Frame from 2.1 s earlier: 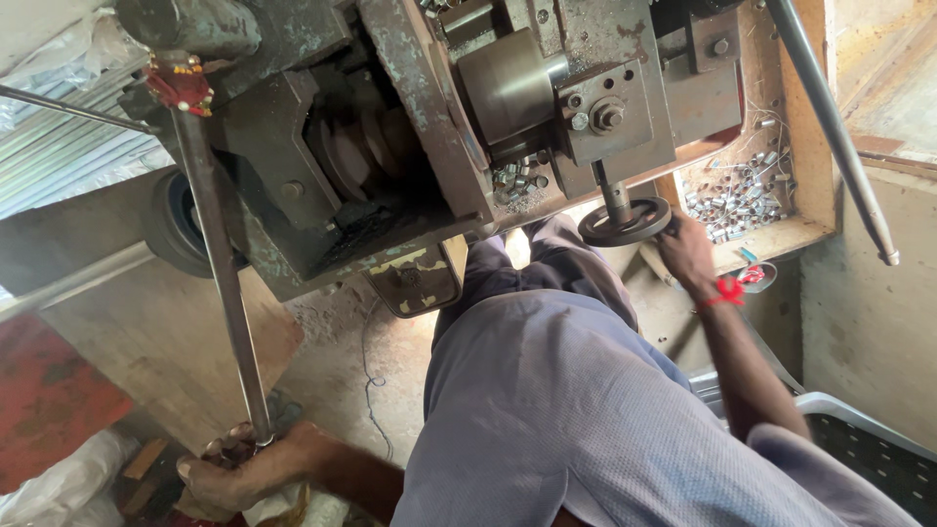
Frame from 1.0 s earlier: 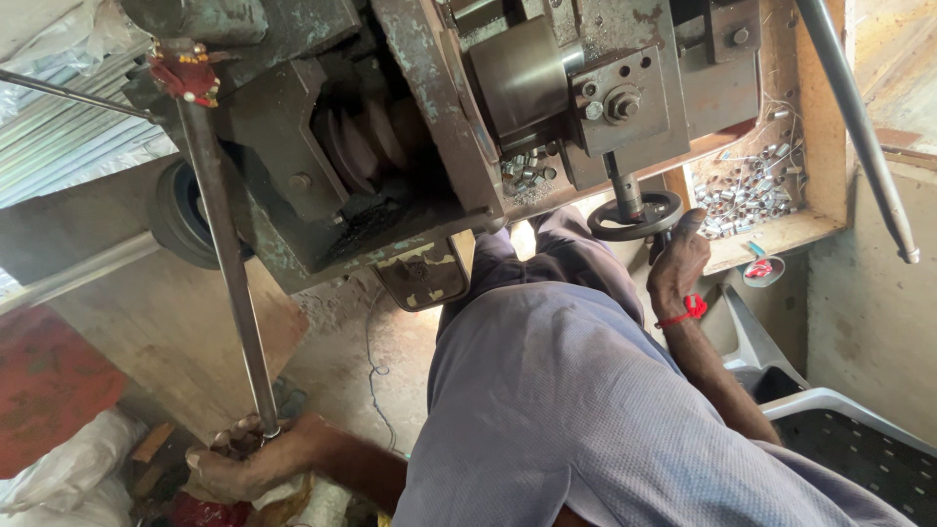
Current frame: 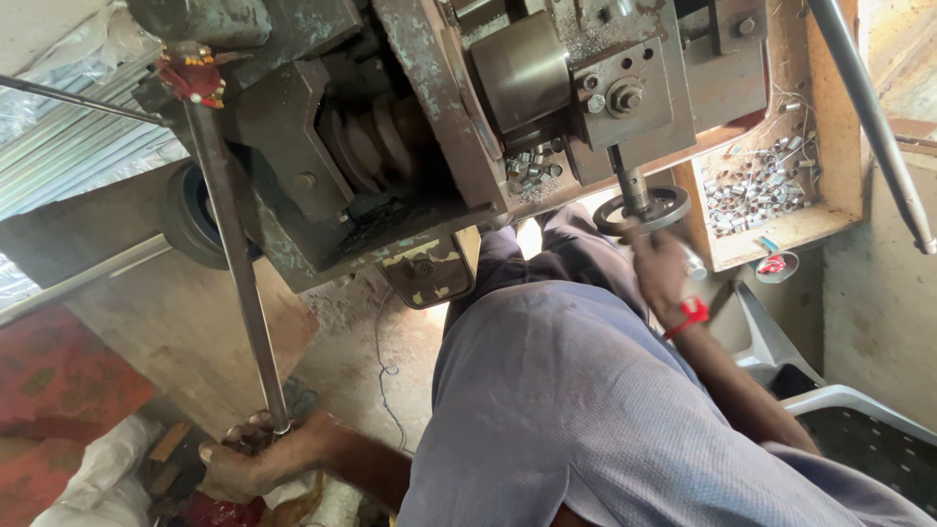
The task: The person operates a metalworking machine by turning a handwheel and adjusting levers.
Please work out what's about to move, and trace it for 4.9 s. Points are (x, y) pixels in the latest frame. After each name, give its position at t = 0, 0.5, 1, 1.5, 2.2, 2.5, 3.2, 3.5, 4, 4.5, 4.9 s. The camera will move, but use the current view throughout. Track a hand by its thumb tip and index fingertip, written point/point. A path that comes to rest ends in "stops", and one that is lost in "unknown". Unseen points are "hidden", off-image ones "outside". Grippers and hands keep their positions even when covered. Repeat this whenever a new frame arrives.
left hand: (205, 460)/(226, 438) (212, 462)/(200, 441) (276, 417)/(239, 446) (241, 413)/(200, 454) (232, 422)/(196, 451) (236, 421)/(199, 452) (248, 425)/(213, 452) (263, 424)/(226, 451) (240, 422)/(202, 451) (223, 434)/(195, 444) (242, 423)/(204, 449)
right hand: (633, 223)/(630, 242) (606, 239)/(606, 236) (604, 229)/(602, 218) (651, 222)/(643, 224) (703, 198)/(664, 240) (709, 193)/(669, 235) (609, 245)/(604, 246) (621, 224)/(615, 221) (608, 227)/(609, 225) (704, 200)/(665, 239) (661, 208)/(641, 241)

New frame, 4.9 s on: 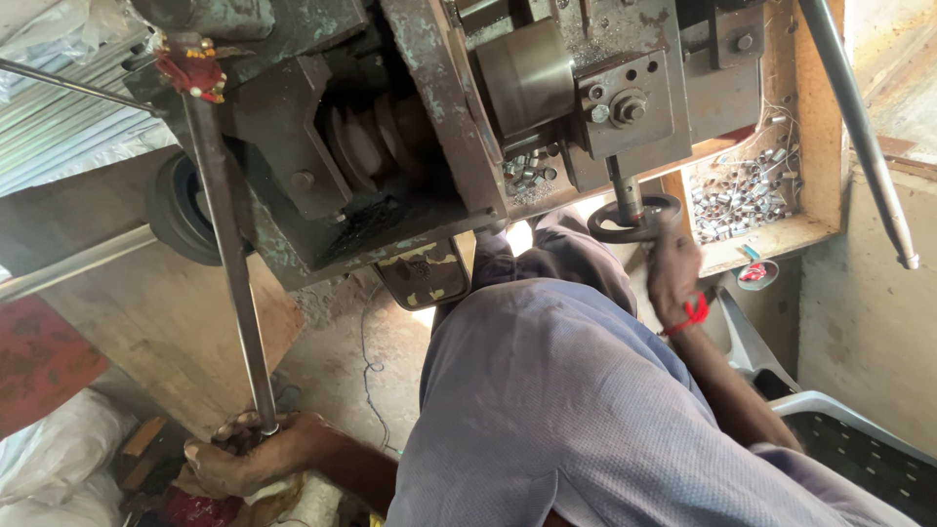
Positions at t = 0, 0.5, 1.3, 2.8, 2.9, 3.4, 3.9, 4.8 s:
left hand: (233, 422)/(194, 449) (237, 419)/(199, 447) (216, 434)/(184, 449) (232, 428)/(193, 441) (234, 427)/(194, 441) (233, 419)/(195, 448) (188, 457)/(210, 436) (225, 430)/(197, 433)
right hand: (658, 215)/(637, 247) (626, 248)/(618, 249) (620, 227)/(620, 216) (643, 220)/(642, 226) (651, 236)/(640, 244) (603, 236)/(602, 233) (612, 240)/(610, 250) (698, 204)/(662, 241)

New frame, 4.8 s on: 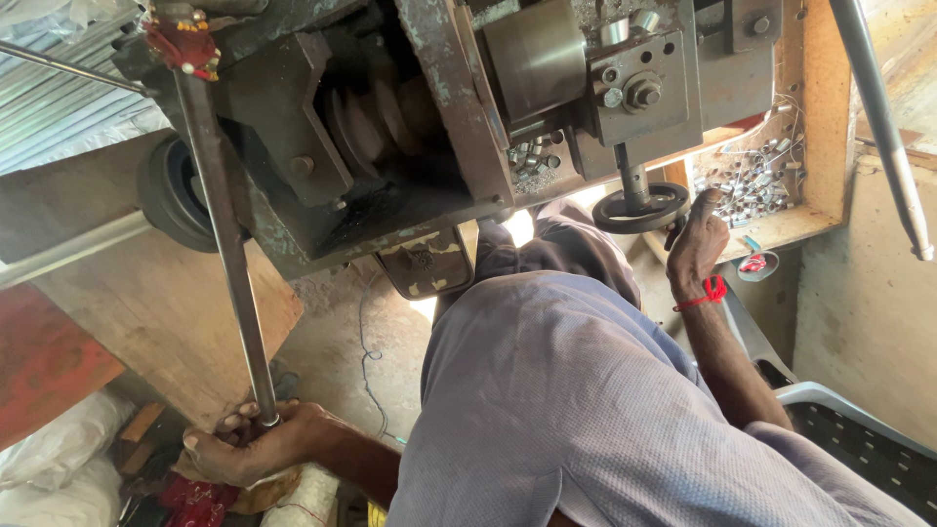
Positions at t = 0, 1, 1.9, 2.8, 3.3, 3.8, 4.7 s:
left hand: (225, 419)/(196, 422) (196, 439)/(220, 420) (199, 434)/(200, 441) (187, 436)/(210, 430) (208, 432)/(201, 438) (178, 433)/(197, 428) (190, 442)/(224, 430)
right hand: (712, 196)/(671, 233) (626, 219)/(619, 220) (705, 196)/(664, 235) (657, 218)/(647, 229) (613, 217)/(607, 213) (605, 237)/(601, 242) (711, 192)/(671, 232)

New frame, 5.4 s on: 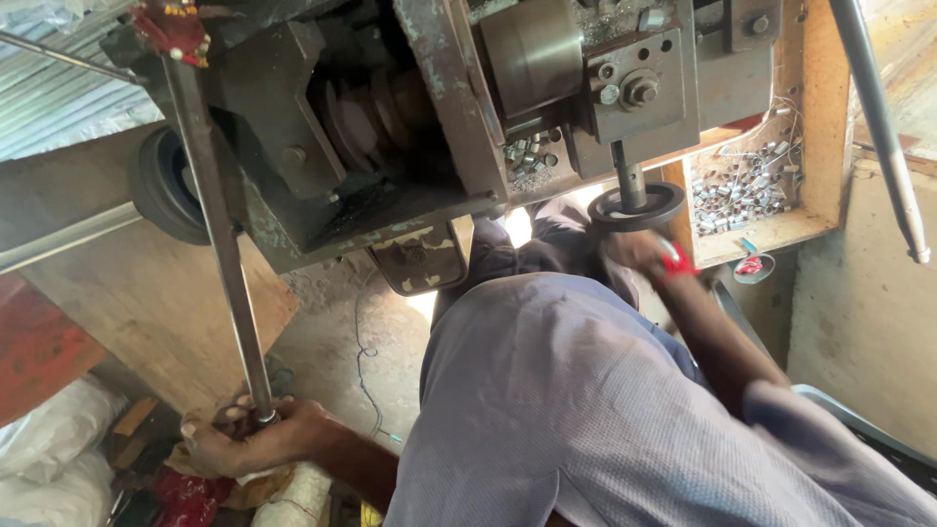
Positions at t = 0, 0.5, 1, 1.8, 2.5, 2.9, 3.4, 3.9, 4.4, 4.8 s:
left hand: (208, 426)/(197, 426) (197, 426)/(187, 429) (190, 422)/(171, 436) (224, 409)/(185, 427) (246, 399)/(199, 425) (221, 414)/(189, 430) (192, 438)/(205, 416) (184, 433)/(216, 430) (225, 404)/(180, 429) (249, 400)/(205, 428)
right hand: (611, 233)/(608, 230) (637, 237)/(630, 237) (674, 208)/(642, 236) (614, 220)/(616, 230) (627, 213)/(619, 208) (646, 213)/(637, 210) (696, 192)/(655, 223) (701, 193)/(663, 232) (650, 226)/(643, 243) (634, 219)/(632, 215)

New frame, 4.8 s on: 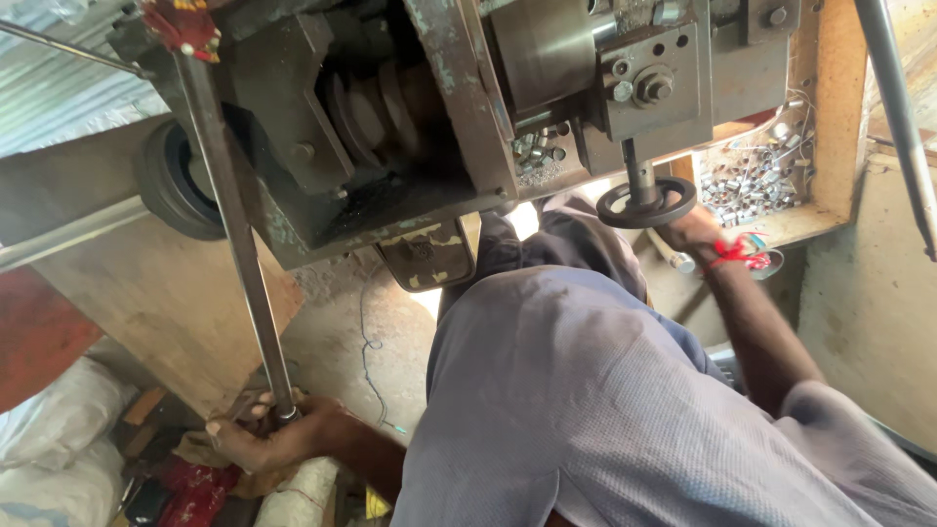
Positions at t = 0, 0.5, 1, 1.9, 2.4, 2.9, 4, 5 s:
left hand: (255, 399)/(211, 426) (223, 405)/(183, 428) (205, 422)/(205, 420) (238, 400)/(197, 425) (254, 398)/(207, 432) (219, 420)/(188, 440) (212, 424)/(196, 433) (190, 439)/(216, 423)
right hand: (640, 217)/(639, 213) (615, 222)/(617, 221) (714, 195)/(671, 236) (663, 209)/(652, 208) (622, 216)/(617, 212) (616, 227)/(615, 227) (610, 219)/(610, 224) (654, 218)/(647, 215)

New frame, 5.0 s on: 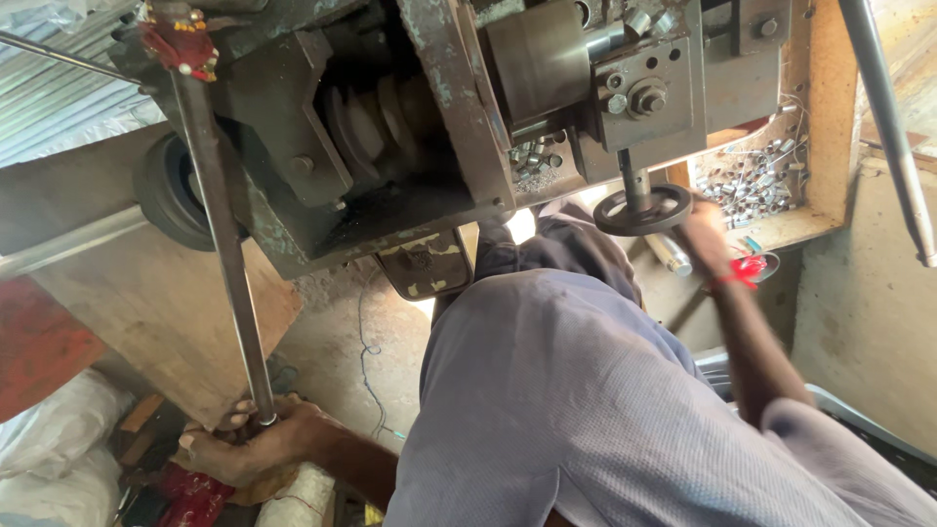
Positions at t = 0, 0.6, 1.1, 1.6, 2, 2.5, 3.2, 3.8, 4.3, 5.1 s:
left hand: (186, 443)/(212, 426) (198, 430)/(200, 428) (190, 438)/(218, 422) (233, 403)/(188, 434) (248, 407)/(203, 439) (202, 436)/(199, 427) (197, 438)/(199, 432) (213, 416)/(178, 435) (236, 427)/(197, 439) (174, 453)/(212, 430)
right hand: (652, 218)/(645, 214) (704, 196)/(662, 233) (697, 195)/(662, 231) (657, 224)/(641, 233) (647, 213)/(629, 208) (614, 223)/(617, 223) (721, 195)/(677, 235) (645, 215)/(649, 220) (640, 207)/(622, 196) (687, 205)/(656, 233)

